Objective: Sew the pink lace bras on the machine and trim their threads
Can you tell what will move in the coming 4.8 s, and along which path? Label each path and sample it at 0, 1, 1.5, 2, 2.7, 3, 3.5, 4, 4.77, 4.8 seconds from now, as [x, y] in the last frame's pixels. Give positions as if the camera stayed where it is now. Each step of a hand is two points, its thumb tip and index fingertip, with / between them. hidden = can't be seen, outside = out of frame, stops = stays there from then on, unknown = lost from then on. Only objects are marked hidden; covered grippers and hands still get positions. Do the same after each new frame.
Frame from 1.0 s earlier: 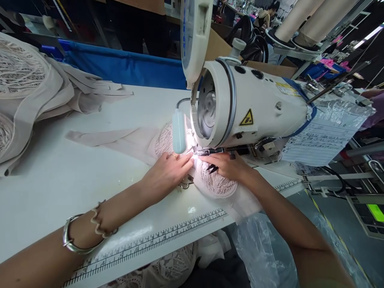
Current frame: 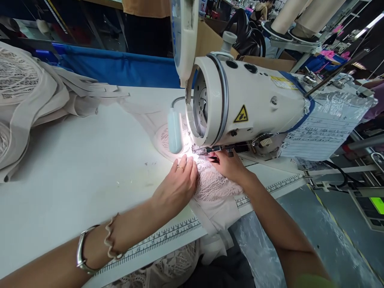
pink lace bra: [191, 164] [184, 169] [186, 167] [179, 173] [178, 170] [177, 168] [168, 154] [166, 152] [161, 144] [160, 144]
thread snips: [214, 160] [207, 168] [213, 169] [211, 173] [211, 173] [210, 173] [212, 175] [215, 177] [212, 172] [212, 171]
left hand: [192, 178]/[196, 162] [179, 161]/[192, 157] [193, 174]/[196, 176] [189, 163]/[189, 166] [183, 164]/[192, 168] [182, 164]/[193, 167] [191, 170]/[191, 167] [191, 174]/[196, 178] [180, 162]/[194, 163] [180, 161]/[194, 162]
right hand: [211, 159]/[206, 156] [211, 163]/[198, 160] [213, 164]/[203, 167] [212, 163]/[196, 167] [210, 163]/[196, 167] [209, 163]/[197, 168] [206, 164]/[201, 171] [204, 168]/[204, 175] [210, 162]/[200, 167] [211, 162]/[200, 167]

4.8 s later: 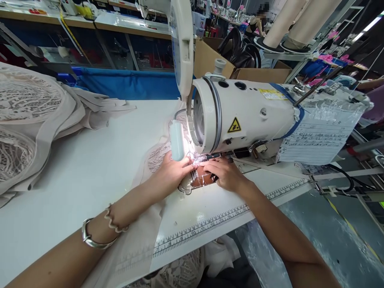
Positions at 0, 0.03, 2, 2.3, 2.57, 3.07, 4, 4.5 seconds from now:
pink lace bra: [165, 152] [164, 152] [158, 138] stops
pink lace bra: [30, 120] [30, 120] outside [147, 248] [172, 208] [180, 219] [176, 218] [185, 211]
thread snips: [214, 178] [214, 177] [222, 202] [211, 274] [198, 231] [200, 216] [188, 224] [204, 213]
right hand: [212, 168]/[202, 174] [212, 168]/[203, 174] [219, 193]/[204, 196] [185, 286]/outside [195, 231]/[186, 246] [184, 212]/[197, 226] [184, 224]/[190, 227] [208, 212]/[202, 215]

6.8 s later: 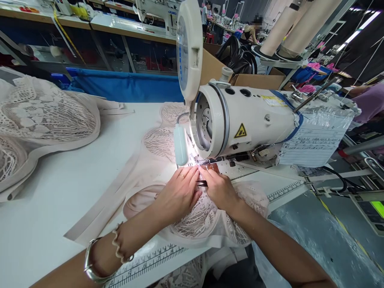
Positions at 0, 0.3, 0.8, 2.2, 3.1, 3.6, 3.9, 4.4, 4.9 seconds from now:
pink lace bra: [213, 214] [213, 214] [214, 215] [211, 212] [201, 209] [202, 202] [201, 198] [200, 194] [202, 185]
thread snips: [202, 184] [202, 183] [202, 183] [207, 183] [217, 201] [212, 185] [210, 183] [210, 181] [210, 176]
left hand: [201, 189]/[201, 171] [200, 188]/[199, 170] [200, 187]/[200, 172] [190, 196]/[200, 187] [197, 192]/[198, 190] [200, 190]/[200, 189] [197, 187]/[197, 188] [197, 188]/[197, 181] [198, 189]/[199, 177]
right hand: [208, 178]/[197, 167] [208, 178]/[197, 165] [209, 179]/[197, 166] [211, 180]/[198, 173] [214, 194]/[217, 198] [212, 182]/[201, 169] [214, 180]/[199, 168] [216, 177]/[200, 172] [217, 168]/[202, 170]

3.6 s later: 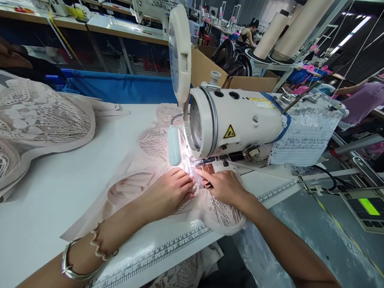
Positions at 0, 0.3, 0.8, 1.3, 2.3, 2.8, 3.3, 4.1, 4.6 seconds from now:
pink lace bra: [154, 142] [154, 142] [154, 142] [154, 142] [154, 142] [156, 130] [81, 121] [54, 122] [73, 193]
pink lace bra: [197, 202] [195, 198] [195, 194] [197, 186] [198, 183] [197, 176] stops
thread snips: [208, 186] [206, 183] [206, 181] [206, 176] [220, 170] [228, 166] [167, 228] [143, 161] [183, 201]
left hand: [194, 190]/[195, 189] [192, 187]/[192, 188] [191, 188]/[192, 181] [193, 189]/[195, 177] [192, 182]/[192, 170] [167, 143]/[164, 138] outside/[67, 86] outside/[47, 89] unknown
right hand: [208, 182]/[196, 169] [209, 180]/[195, 168] [211, 177]/[195, 172] [212, 169]/[198, 170] unknown

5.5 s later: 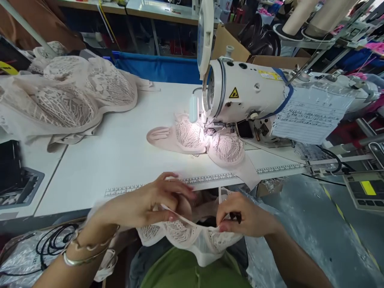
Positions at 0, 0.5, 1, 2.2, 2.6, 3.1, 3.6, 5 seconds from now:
pink lace bra: [192, 236] [195, 236] [196, 235] [217, 213] [211, 220] [200, 208] [205, 211] [209, 214]
thread snips: [234, 217] [229, 189] [229, 192] [234, 220] [248, 218] [238, 208] hidden [259, 205]
left hand: [183, 215]/[178, 226] [178, 194]/[170, 206] [177, 191]/[167, 207] [213, 211]/[217, 209] [196, 204]/[192, 209] [186, 202]/[181, 207] [189, 213]/[185, 218] [189, 210]/[188, 206]
right hand: [215, 226]/[220, 234] [222, 193]/[232, 201] [224, 198]/[232, 203] [216, 212]/[215, 218] [231, 225]/[231, 229] [230, 203]/[219, 203] [230, 197]/[220, 198] [241, 206]/[245, 212]

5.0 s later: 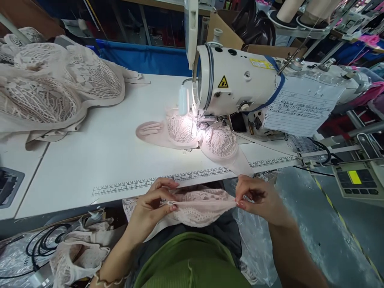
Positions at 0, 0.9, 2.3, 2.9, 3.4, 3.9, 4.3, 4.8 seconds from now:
pink lace bra: [198, 208] [210, 209] [212, 209] [210, 207] [232, 231] [175, 212] [181, 204] [176, 197]
thread snips: [249, 198] [235, 197] [216, 191] [235, 192] [295, 261] [208, 198] [205, 193] [223, 130]
left hand: [179, 205]/[178, 201] [203, 203]/[198, 216] [213, 195]/[216, 200] [210, 192]/[213, 199] [221, 206]/[232, 195] [148, 214]/[147, 223] [175, 205]/[184, 202] [188, 144]/[193, 144]
right hand: [232, 199]/[236, 204] [217, 199]/[219, 201] [215, 188]/[209, 192] [223, 193]/[220, 194] outside/[250, 253] [201, 204]/[208, 206] [205, 195]/[204, 197] [211, 128]/[211, 127]

